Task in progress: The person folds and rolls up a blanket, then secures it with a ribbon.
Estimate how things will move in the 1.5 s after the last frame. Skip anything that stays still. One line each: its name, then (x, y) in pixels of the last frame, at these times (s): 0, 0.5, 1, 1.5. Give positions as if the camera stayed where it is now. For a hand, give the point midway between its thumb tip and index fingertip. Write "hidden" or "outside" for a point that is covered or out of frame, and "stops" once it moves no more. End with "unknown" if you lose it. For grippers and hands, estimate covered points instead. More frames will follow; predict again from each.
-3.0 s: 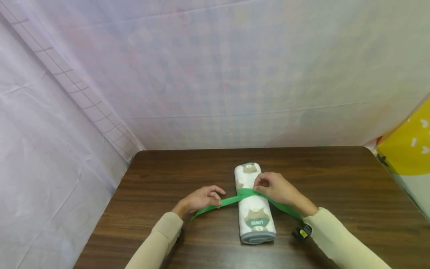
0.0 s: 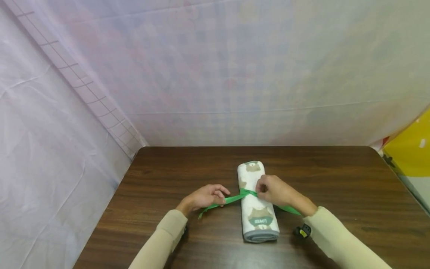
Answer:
right hand: (263, 192) (261, 183) (259, 178) (265, 187)

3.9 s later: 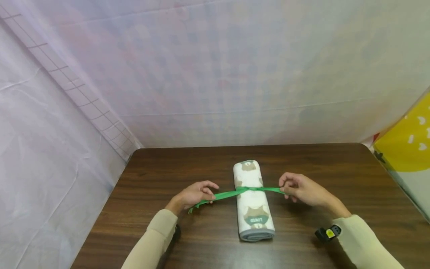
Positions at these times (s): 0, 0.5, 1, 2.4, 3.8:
left hand: (223, 192) (218, 192) (216, 193) (239, 194) (240, 190)

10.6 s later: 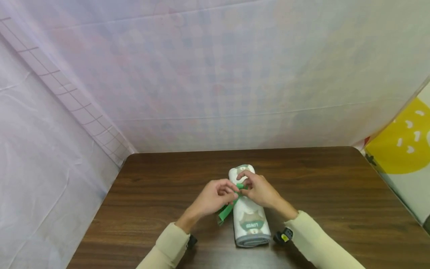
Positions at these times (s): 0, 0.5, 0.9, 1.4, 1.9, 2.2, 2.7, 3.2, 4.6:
left hand: (244, 194) (241, 182) (237, 186) (234, 186) (253, 202) (259, 204) (247, 196) (248, 185) (242, 184)
right hand: (244, 185) (242, 185) (243, 185) (243, 185) (247, 184) (249, 185) (249, 185) (248, 186) (263, 197)

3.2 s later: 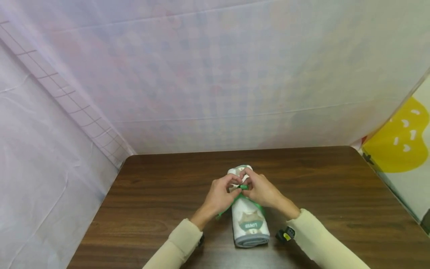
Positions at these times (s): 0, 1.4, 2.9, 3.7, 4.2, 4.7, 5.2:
left hand: (247, 185) (241, 185) (247, 193) (245, 188) stops
right hand: (246, 186) (262, 197) (249, 190) stops

